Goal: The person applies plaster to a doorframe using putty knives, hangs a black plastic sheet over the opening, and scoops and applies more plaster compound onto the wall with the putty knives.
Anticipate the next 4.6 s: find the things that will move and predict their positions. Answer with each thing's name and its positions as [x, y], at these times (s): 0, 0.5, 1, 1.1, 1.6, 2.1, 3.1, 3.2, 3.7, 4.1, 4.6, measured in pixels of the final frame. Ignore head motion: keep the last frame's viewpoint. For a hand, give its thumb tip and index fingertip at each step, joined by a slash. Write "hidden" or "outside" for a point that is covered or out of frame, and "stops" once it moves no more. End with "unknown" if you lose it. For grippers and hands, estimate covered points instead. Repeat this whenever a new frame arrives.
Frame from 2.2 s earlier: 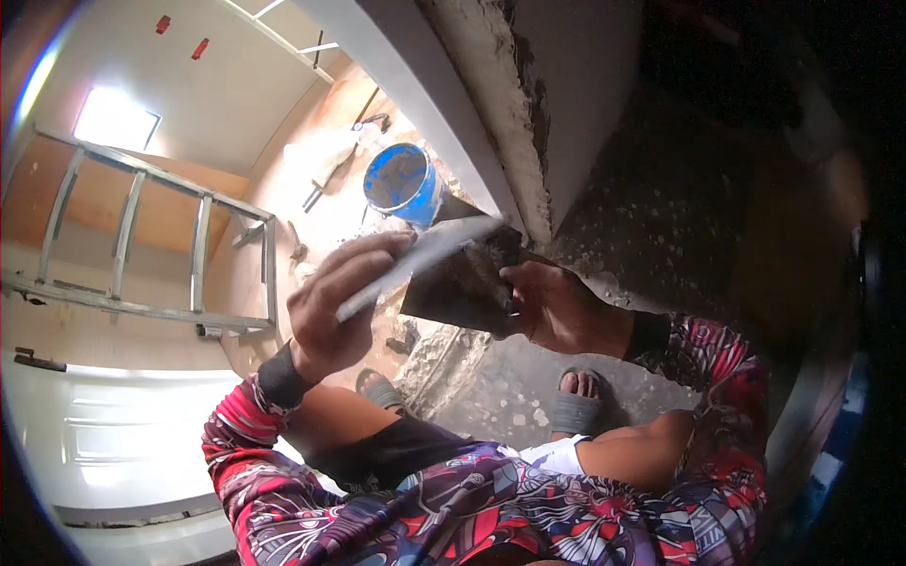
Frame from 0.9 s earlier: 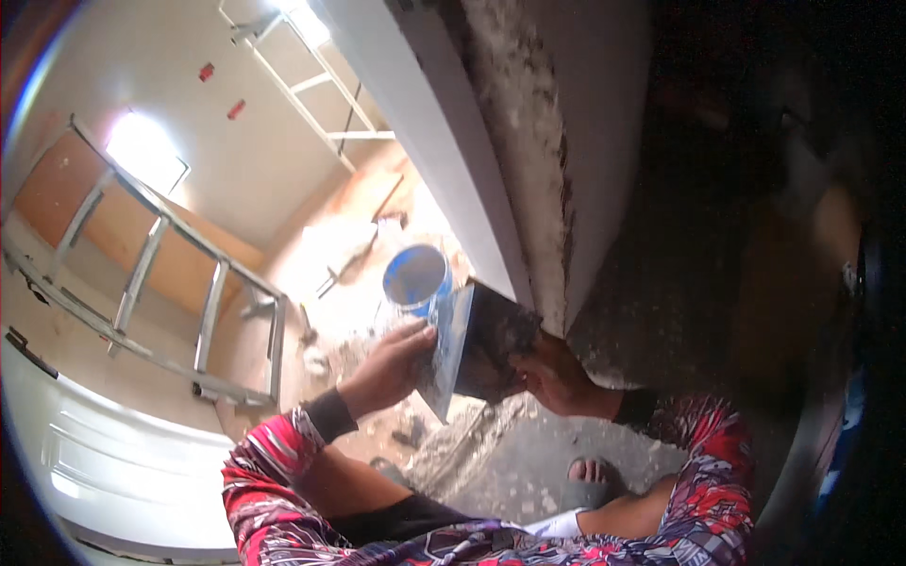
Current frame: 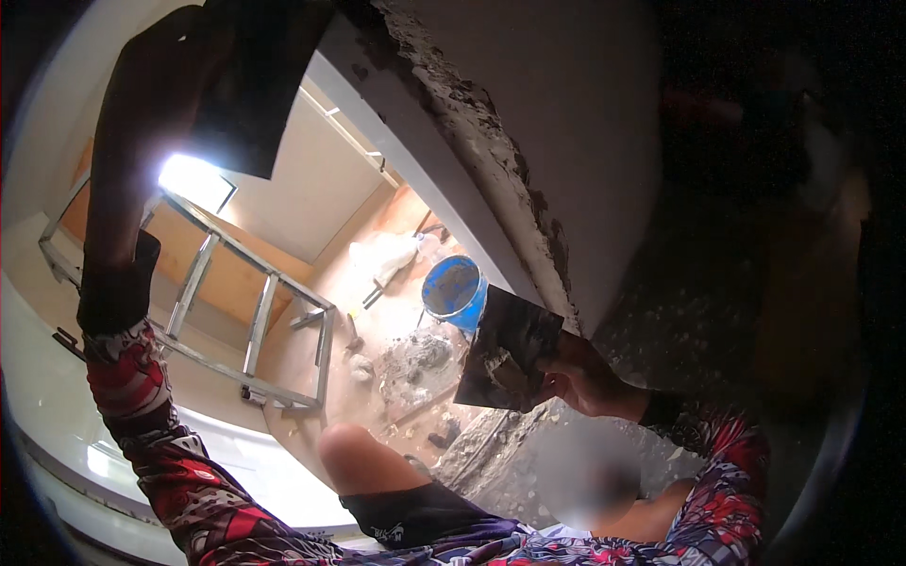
metal putty knife blade: [255, 82] [279, 108] [330, 150] [341, 151] [257, 89] [333, 147] [469, 322] [474, 348] [462, 352] [454, 334] [394, 179]
metal putty knife blade with plaster: [510, 350] [509, 355] [520, 352] [525, 352] [520, 350] [529, 350] [558, 331] [559, 327] [557, 335] [540, 358] [542, 358]
left hand: [208, 48]/[209, 42] [233, 88]/[244, 46] [293, 120]/[299, 108] [297, 118]/[303, 103] [227, 41]/[219, 32] [292, 114]/[312, 92] [442, 338]/[450, 323] [442, 354]/[450, 344] [446, 369]/[464, 352] [439, 343]/[453, 328] [377, 200]/[372, 181]
right hand: [540, 364]/[524, 340] [540, 364]/[523, 344] [552, 363]/[536, 343] [553, 363]/[539, 344] [551, 364]/[536, 345] [559, 362]/[543, 341] [586, 344]/[572, 315] [583, 342]/[571, 316] [585, 350]/[569, 328] [577, 382]/[564, 362] [570, 373]/[558, 351]

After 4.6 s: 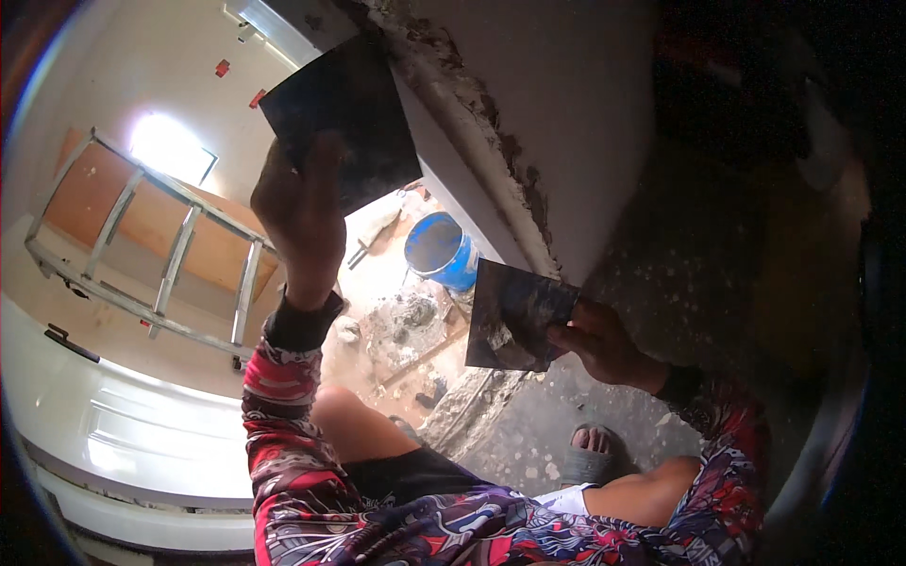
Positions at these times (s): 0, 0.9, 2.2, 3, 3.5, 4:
metal putty knife blade: [344, 125] [285, 126] [420, 265] [464, 308] [457, 303] [351, 119]
metal putty knife blade with plaster: [520, 317] [533, 318] [535, 288] [527, 293] [530, 295] [530, 300]
left hand: [326, 149]/[321, 128] [283, 152]/[248, 134] [388, 281]/[392, 267] [434, 323]/[436, 316] [425, 329]/[441, 311] [330, 148]/[332, 137]
right hand: [550, 333]/[537, 309] [563, 334]/[548, 311] [570, 302]/[552, 277] [558, 314]/[542, 292] [562, 305]/[544, 277] [563, 317]/[543, 289]

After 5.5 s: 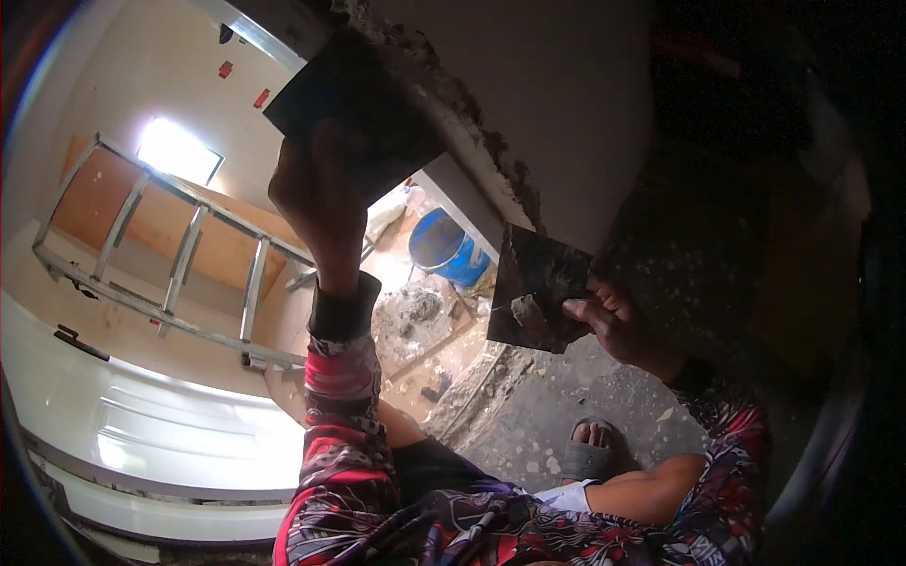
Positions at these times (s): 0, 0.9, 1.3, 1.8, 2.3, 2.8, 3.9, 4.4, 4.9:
metal putty knife blade: [354, 120] [341, 164] [348, 150] [273, 84] [295, 111] [308, 100] [352, 197] [500, 303] [447, 272]
metal putty knife blade with plaster: [539, 290] [538, 289] [532, 289] [535, 288] [539, 286] [540, 287] [535, 278] [556, 290] [558, 271]
left hand: [340, 132]/[328, 123] [333, 176]/[322, 189] [353, 139]/[345, 125] [243, 79]/[238, 49] [259, 123]/[269, 81] [271, 83]/[277, 58] [303, 210]/[305, 166] [491, 272]/[508, 269] [427, 257]/[433, 261]
right hand: [572, 303]/[551, 283] [569, 304]/[551, 285] [563, 305]/[541, 282] [567, 303]/[549, 284] [569, 302]/[552, 285] [569, 301]/[553, 284] [575, 288]/[559, 270] [578, 294]/[566, 268] [590, 288]/[572, 262]

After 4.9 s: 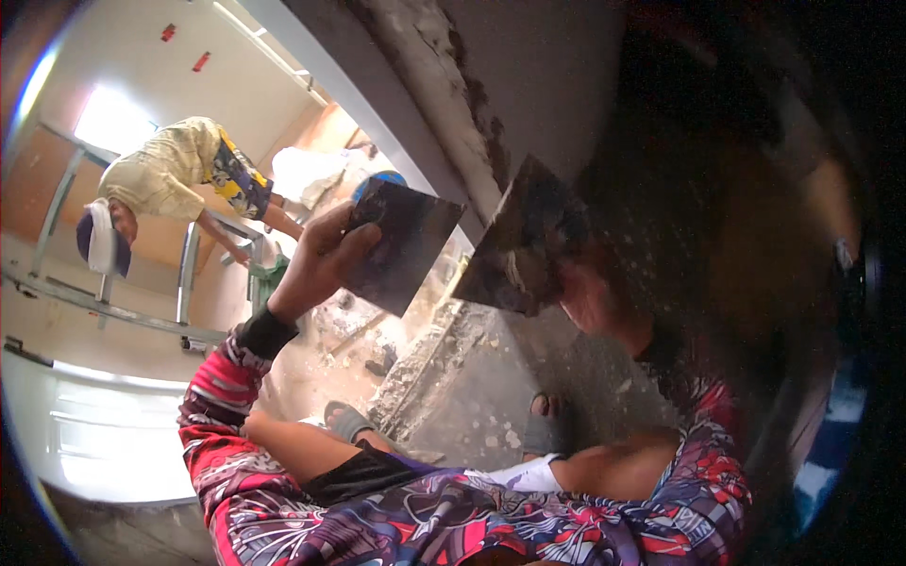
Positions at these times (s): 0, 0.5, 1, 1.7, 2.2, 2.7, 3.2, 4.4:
metal putty knife blade: [398, 243] [449, 286] hidden outside [306, 63] [408, 226] [361, 336] [380, 371]
metal putty knife blade with plaster: [524, 243] [513, 269] [515, 247] [522, 241] [520, 244] [520, 251] [453, 305] [440, 305]
left hand: [375, 226]/[381, 231] [421, 312]/[429, 297] unknown
right hand: [560, 263]/[539, 234] [535, 313]/[526, 277] [561, 259]/[531, 246] [568, 259]/[538, 231] [569, 257]/[537, 234] [563, 261]/[536, 253] [479, 298]/[474, 295] [458, 304]/[454, 301]

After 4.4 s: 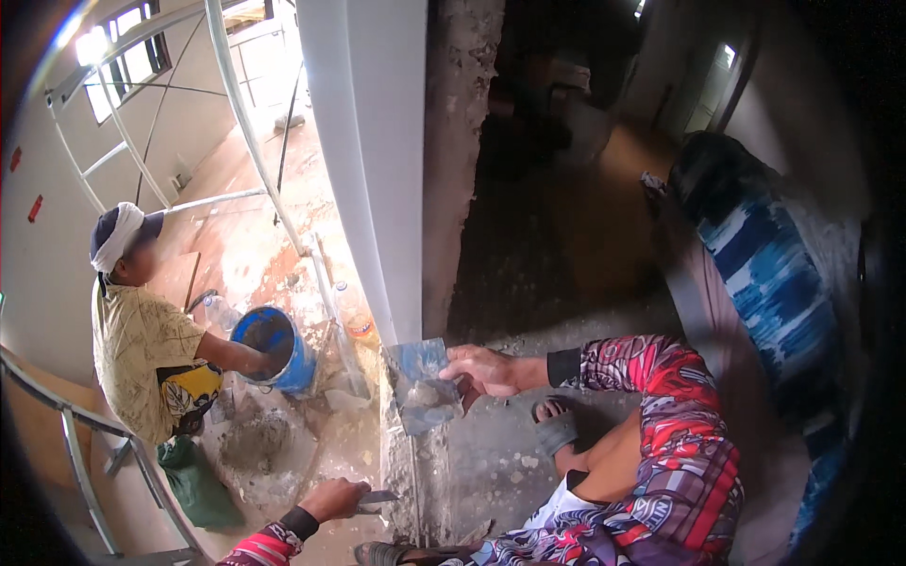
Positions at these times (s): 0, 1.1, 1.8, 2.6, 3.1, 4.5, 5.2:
metal putty knife blade: [374, 498] [365, 438] [341, 433] hidden hidden hidden hidden
metal putty knife blade with plaster: [423, 385] [404, 336] [413, 347] [481, 408] [486, 272] outside hidden
left hand: [363, 502]/[366, 494] [345, 455]/[344, 454] [343, 440]/[341, 426] unknown
right hand: [441, 372]/[432, 375] [430, 331]/[411, 326] [438, 334]/[417, 324] [501, 378]/[506, 383] [520, 236]/[502, 249] outside unknown

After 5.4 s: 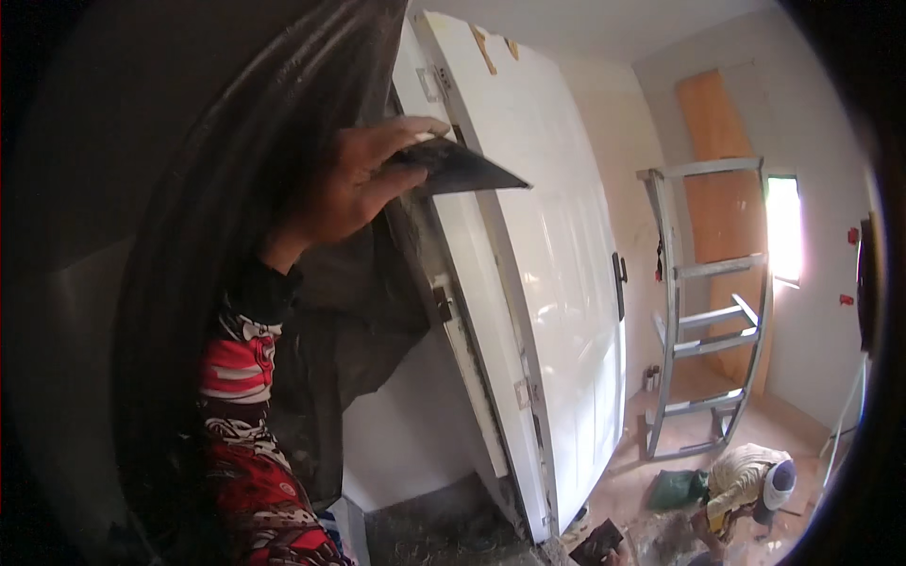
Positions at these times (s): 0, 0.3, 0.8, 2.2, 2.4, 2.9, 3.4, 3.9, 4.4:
metal putty knife blade: [460, 167] [517, 311] [526, 454] hidden hidden [572, 497] [638, 507] [658, 499] [645, 501]
metal putty knife blade with plaster: [596, 543] [600, 551] [604, 549] [602, 552] [617, 549] [576, 546] [618, 541] [636, 532] [623, 537]
black plastic sheet: [283, 241] [268, 295] [268, 295] hidden [307, 489] [261, 353] [261, 353] [301, 283] [292, 281]
left hand: [417, 168]/[444, 128] [478, 312]/[495, 294] [506, 457]/[511, 453] unknown
right hand: [606, 542]/[599, 538] [613, 557]/[610, 551] [617, 557]/[614, 553] [616, 555]/[613, 551] outside/[625, 558] outside/[581, 563] [616, 556]/[612, 555] [636, 549]/[639, 540] [613, 557]/[629, 549]

